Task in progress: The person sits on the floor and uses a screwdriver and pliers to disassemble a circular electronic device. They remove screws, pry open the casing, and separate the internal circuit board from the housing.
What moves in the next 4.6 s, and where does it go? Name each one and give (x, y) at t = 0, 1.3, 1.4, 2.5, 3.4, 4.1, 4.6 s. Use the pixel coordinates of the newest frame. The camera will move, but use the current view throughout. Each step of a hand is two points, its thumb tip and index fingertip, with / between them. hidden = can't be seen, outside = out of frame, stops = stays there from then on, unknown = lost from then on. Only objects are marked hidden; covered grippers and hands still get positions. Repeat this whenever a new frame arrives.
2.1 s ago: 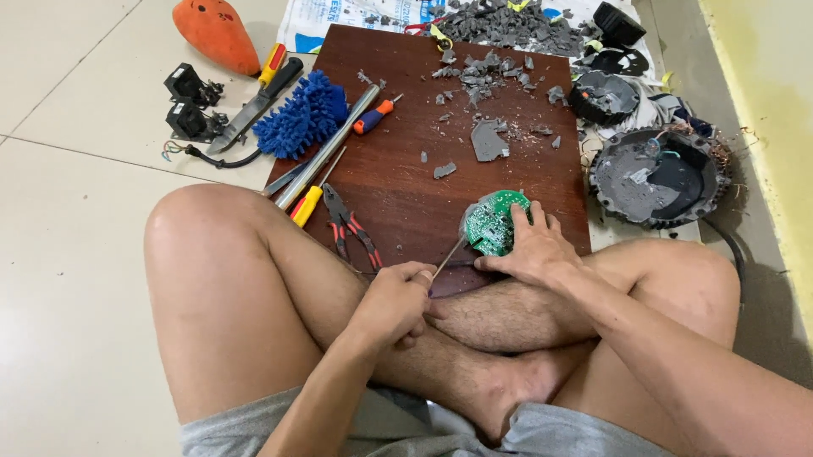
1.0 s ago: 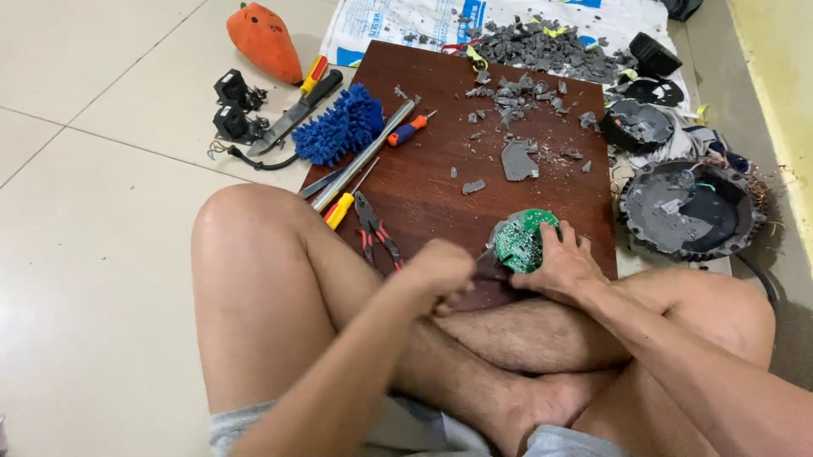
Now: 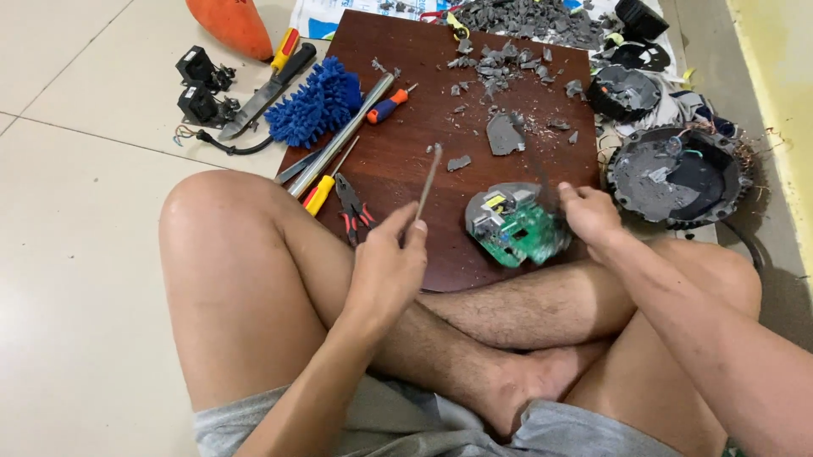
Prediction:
green circuit board: (514, 225) (511, 233) (509, 233) (519, 234) (536, 241) (533, 243) (530, 245)
blue-handled screwdriver: (420, 209) (454, 241) (458, 237) (471, 245) stops
left hand: (419, 227)/(421, 209) (432, 268)/(438, 269) (433, 264)/(438, 267) (472, 260)/(472, 248) (473, 264)/(477, 253) stops
right hand: (561, 185)/(570, 194) (476, 243)/(487, 189) (477, 243)/(494, 193) (493, 228)/(516, 188) (508, 220)/(506, 211) (508, 215)/(507, 214) (505, 213)/(509, 213)

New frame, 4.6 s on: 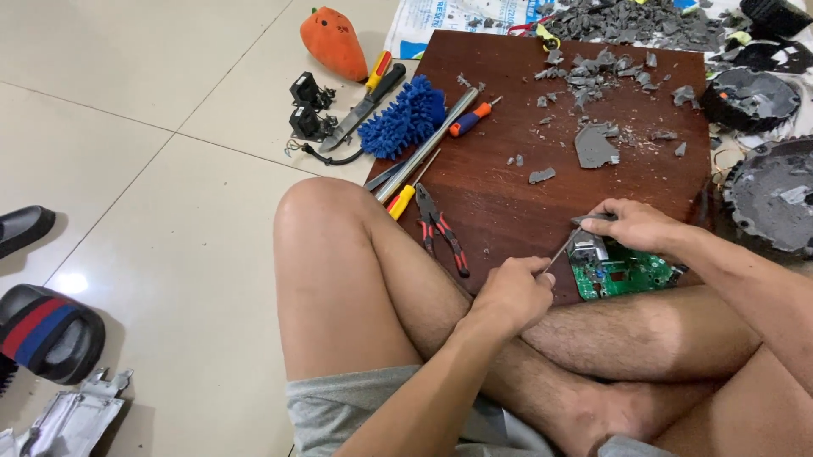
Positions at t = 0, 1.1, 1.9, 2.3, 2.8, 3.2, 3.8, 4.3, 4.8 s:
green circuit board: (619, 263) (620, 260) (625, 250) (625, 250) (602, 246) (599, 250) (612, 248) (626, 244) (624, 245)
blue-handled screwdriver: (550, 264) (547, 265) (545, 268) (542, 257) (532, 263) (537, 269) hidden hidden (536, 252)
long gray potting fragment: (592, 218) (588, 208) (625, 157) (529, 91) stops
left hand: (542, 280)/(547, 270) (541, 282)/(547, 267) (541, 283)/(548, 268) (540, 276)/(539, 257) (529, 281)/(530, 265) (525, 298)/(529, 281) (560, 266)/(563, 273) (574, 274)/(567, 244) (519, 267)/(531, 261)
right hand: (588, 224)/(592, 223) (583, 216)/(592, 212) (622, 132)/(628, 153) (613, 227)/(682, 212) (570, 234)/(639, 194) (571, 237)/(587, 198) (590, 234)/(613, 198) (602, 230)/(630, 200) (595, 230)/(618, 188)

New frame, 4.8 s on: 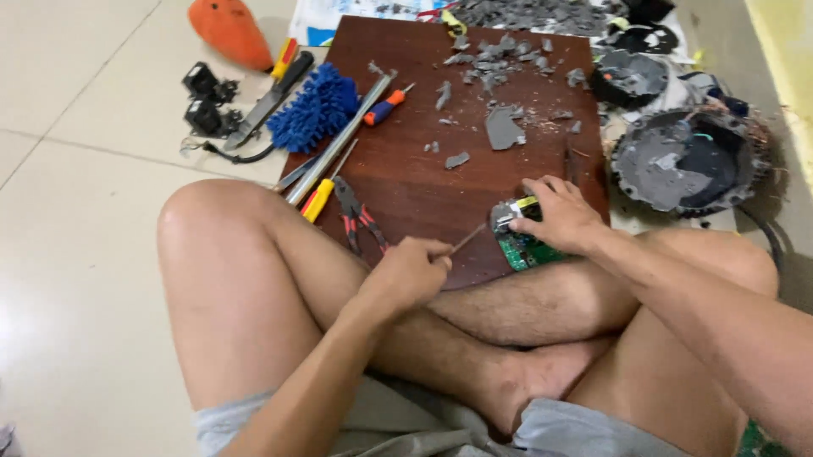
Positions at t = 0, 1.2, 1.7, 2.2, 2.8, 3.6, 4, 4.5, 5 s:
blue-handled screwdriver: (455, 248) hidden hidden (447, 244) (458, 265) (455, 256) (475, 246) (483, 238) (491, 231)
small gray potting chunk: hidden hidden (497, 219) (497, 219) (489, 218) (478, 168) stops
left hand: (439, 264)/(452, 257) (510, 274)/(495, 259) (488, 257)/(495, 265) (438, 246)/(441, 243) (445, 276)/(454, 271) (444, 273)/(458, 264) (448, 271)/(461, 267) (482, 272)/(485, 272) (496, 247)/(499, 235)
right hand: (511, 223)/(528, 182) (519, 222)/(530, 198) (519, 225)/(525, 197) (514, 241)/(515, 206) (489, 218)/(496, 213) (507, 245)/(537, 186) (509, 233)/(533, 189) (522, 229)/(542, 188) (517, 226)/(546, 192)

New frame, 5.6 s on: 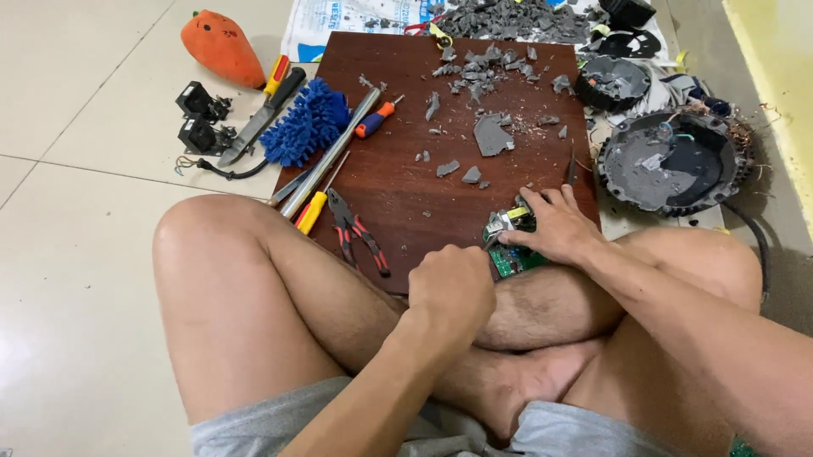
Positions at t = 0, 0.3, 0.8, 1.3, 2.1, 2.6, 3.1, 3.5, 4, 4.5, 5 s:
green circuit board: (518, 241) (518, 241) (525, 236) (531, 235) (503, 233) (516, 193) (527, 196) (510, 228) (505, 231) (510, 217) (497, 227)
blue-handled screwdriver: (486, 248) (492, 248) (501, 248) (486, 249) (463, 251) (460, 254) (446, 258) (447, 265) (447, 271) (448, 267) (430, 274)
left hand: (462, 281)/(468, 282) (475, 273)/(479, 276) (506, 282)/(500, 275) (503, 264)/(500, 270) (451, 256)/(461, 252) (450, 268)/(455, 258) (444, 281)/(444, 265) (449, 283)/(448, 268) (450, 286)/(448, 271) (446, 282)/(448, 272) (417, 290)/(426, 284)
right hand: (500, 238)/(524, 193) (502, 242)/(521, 193) (511, 235)/(534, 196) (519, 231)/(549, 199) (514, 220)/(535, 198) (536, 190)/(548, 169) (540, 193)/(562, 180) (521, 216)/(556, 193) (525, 221)/(523, 197) (490, 230)/(527, 189) (479, 235)/(503, 190)

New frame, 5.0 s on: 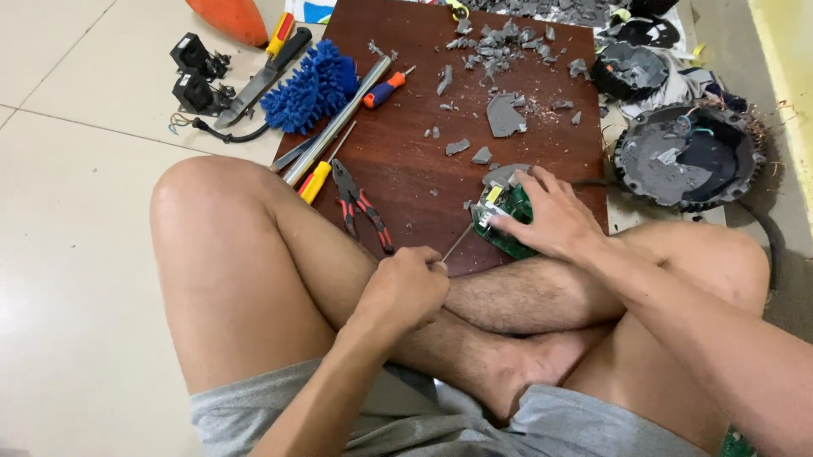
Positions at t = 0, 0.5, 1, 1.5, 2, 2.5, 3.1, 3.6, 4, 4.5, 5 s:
green circuit board: (511, 213) (506, 213) (503, 197) (507, 201) (503, 215) (524, 237) (496, 216) (512, 220) (518, 217) (519, 214) (525, 216)
blue-handled screwdriver: (446, 255) (460, 231) (450, 231) (440, 230) (460, 212) hidden hidden (449, 221) (435, 213) (465, 219) (465, 219)
red and black pliers: (356, 203) (356, 203) (356, 203) (356, 203) (356, 203) (356, 203) (356, 203) (356, 203) (356, 203) (367, 199) (427, 190)
left hand: (433, 271)/(440, 266) (441, 252)/(443, 246) (562, 230)/(535, 213) (430, 245)/(439, 242) (445, 223)/(452, 227) (491, 195)/(488, 201) (517, 344)/(492, 249) (437, 238)/(443, 236) (425, 234)/(431, 232) (395, 205)/(359, 208) (413, 203)/(402, 192)
right hand: (493, 220)/(518, 176) (498, 250)/(514, 175) (522, 228)/(522, 194) (513, 245)/(507, 205) (479, 230)/(489, 175) (487, 228)/(480, 174) (498, 232)/(501, 181) (498, 236)/(496, 167) (499, 230)/(504, 164) (501, 218)/(529, 166) (510, 217)/(540, 163)

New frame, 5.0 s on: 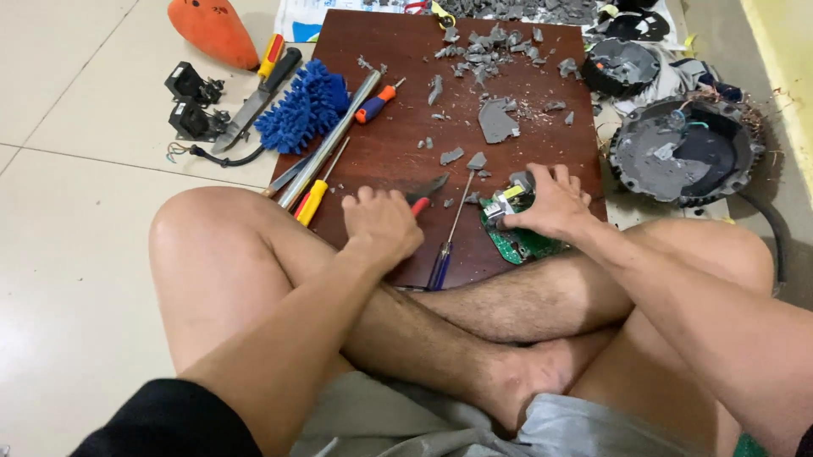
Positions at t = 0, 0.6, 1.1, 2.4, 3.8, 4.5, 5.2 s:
green circuit board: (517, 222) (518, 194) (518, 191) (519, 185) (530, 214) stops
red and black pliers: (409, 207) (462, 211) (478, 244) (494, 256) (476, 283) (460, 257) (464, 234)
small green circuit board piece: hidden hidden hidden (485, 195) (489, 223) (565, 165) (770, 138)
left hand: (400, 217)/(390, 206) (443, 218)/(430, 219) (488, 234)/(481, 224) (467, 237)/(488, 218) (470, 290)/(469, 293) (455, 250)/(456, 251) (430, 248)/(439, 250)
right hand: (502, 224)/(530, 167) (510, 209)/(537, 142) (513, 204)/(531, 140) (502, 209)/(541, 139) (499, 234)/(489, 221) (570, 169)/(554, 173) (788, 144)/(792, 161)

